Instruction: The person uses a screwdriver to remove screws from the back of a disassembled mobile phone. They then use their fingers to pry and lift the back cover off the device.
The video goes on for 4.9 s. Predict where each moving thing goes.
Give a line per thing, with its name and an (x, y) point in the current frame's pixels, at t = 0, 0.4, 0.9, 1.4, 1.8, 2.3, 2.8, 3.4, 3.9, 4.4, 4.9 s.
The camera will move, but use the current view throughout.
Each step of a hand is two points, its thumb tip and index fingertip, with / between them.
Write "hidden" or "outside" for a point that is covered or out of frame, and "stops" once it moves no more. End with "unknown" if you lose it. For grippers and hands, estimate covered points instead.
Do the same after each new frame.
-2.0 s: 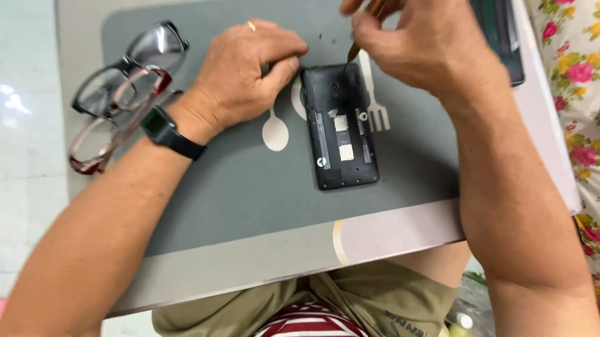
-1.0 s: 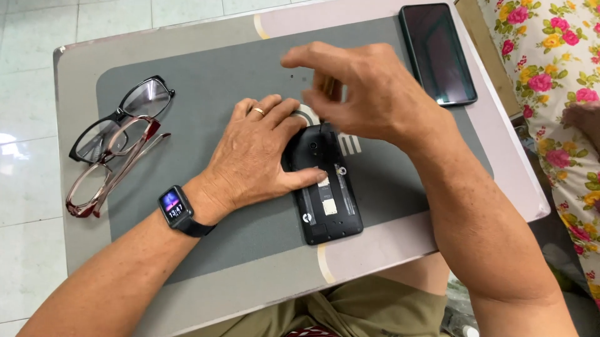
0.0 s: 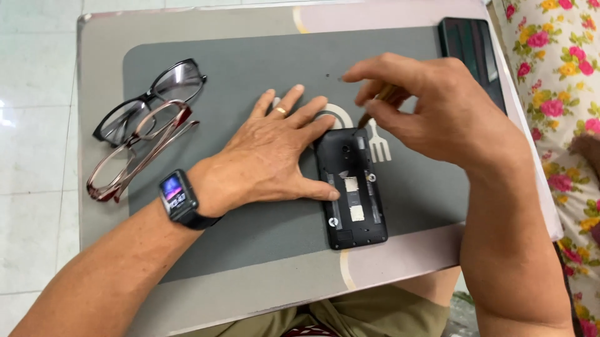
right hand: (375, 103)/(348, 80) (373, 92)/(353, 75) (379, 100)/(350, 80) (377, 96)/(351, 78) (379, 93)/(358, 75) (382, 98)/(356, 79) (364, 88)/(364, 94) (388, 102)/(351, 86) (365, 85)/(361, 92) (387, 92)/(356, 89) (369, 86)/(363, 82)

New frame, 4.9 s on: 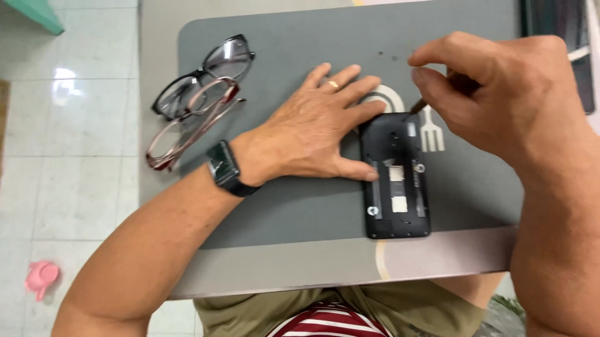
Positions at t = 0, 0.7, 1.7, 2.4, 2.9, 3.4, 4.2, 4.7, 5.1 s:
right hand: (424, 65)/(419, 61) (429, 65)/(414, 66) (420, 69)/(415, 72) (444, 72)/(413, 71) (440, 63)/(415, 73) (449, 76)/(411, 70) (444, 70)/(413, 66) (449, 82)/(409, 70) (444, 78)/(411, 66)

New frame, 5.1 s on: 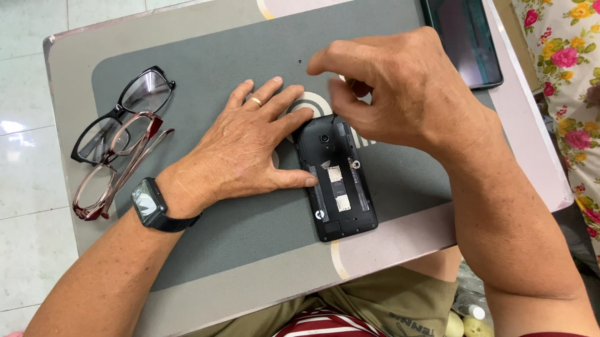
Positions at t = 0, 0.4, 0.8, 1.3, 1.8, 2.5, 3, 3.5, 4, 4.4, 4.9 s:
small brass screwdriver: (353, 87) (353, 88) (352, 88) (353, 88) (355, 88) (354, 87) (351, 84) (352, 82) (350, 79) (354, 80) (360, 63)
right hand: (351, 78)/(317, 72) (339, 71)/(324, 79) (339, 71)/(322, 76) (337, 72)/(323, 79) (345, 74)/(320, 72) (354, 74)/(320, 71) (334, 76)/(314, 68) (351, 73)/(310, 57) (338, 81)/(300, 50) (339, 83)/(316, 48) (349, 58)/(331, 25)

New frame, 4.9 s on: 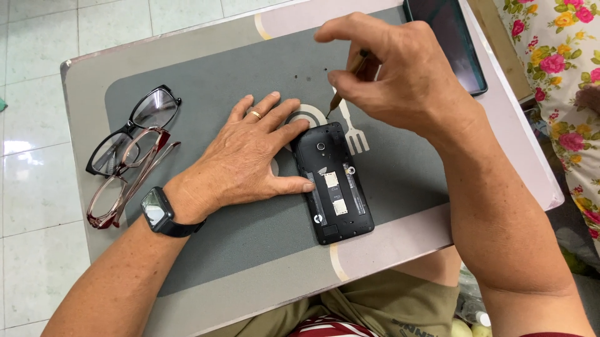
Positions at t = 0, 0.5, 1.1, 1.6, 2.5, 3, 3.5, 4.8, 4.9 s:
small brass screwdriver: (350, 77) (359, 43) (363, 41) (368, 38) (370, 31) (376, 24) (448, 75) (378, 134) (377, 137)
tiny black screw: (326, 118) (327, 70) (329, 70) (326, 70) stops
left hand: (310, 188)/(307, 125) (300, 124)/(287, 96) (317, 79)/(315, 62) (319, 76)/(323, 75) (317, 74)/(322, 74) (266, 57)/(245, 94) (289, 117)/(288, 127) (301, 130)/(291, 135) (299, 128)/(291, 134)
right hand: (339, 72)/(322, 44) (356, 28)/outside (360, 31)/outside (381, 24)/outside (382, 10)/outside (388, 5)/outside (468, 30)/(477, 9) (375, 103)/(361, 102) (373, 107)/(355, 107)

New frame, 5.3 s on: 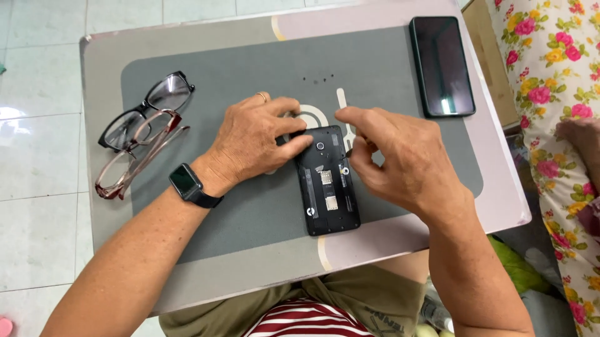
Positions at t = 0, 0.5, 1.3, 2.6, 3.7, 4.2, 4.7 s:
right hand: (368, 135)/(343, 119) (356, 140)/(330, 119) (352, 129)/(346, 118) (356, 155)/(321, 133) (360, 149)/(331, 123) (357, 140)/(340, 115) (354, 141)/(343, 118)

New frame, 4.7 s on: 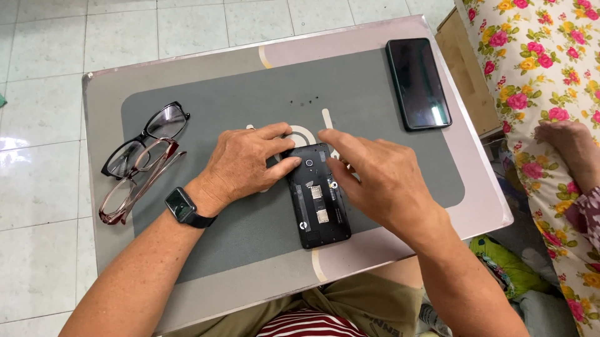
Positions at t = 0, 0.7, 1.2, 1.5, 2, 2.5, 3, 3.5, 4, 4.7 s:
right hand: (337, 157)/(325, 138) (345, 161)/(323, 139) (341, 169)/(314, 148) (340, 165)/(317, 148) (337, 157)/(324, 140) (340, 160)/(317, 142) (330, 163)/(320, 141) (342, 158)/(320, 144) (342, 173)/(305, 154) (338, 173)/(308, 153)

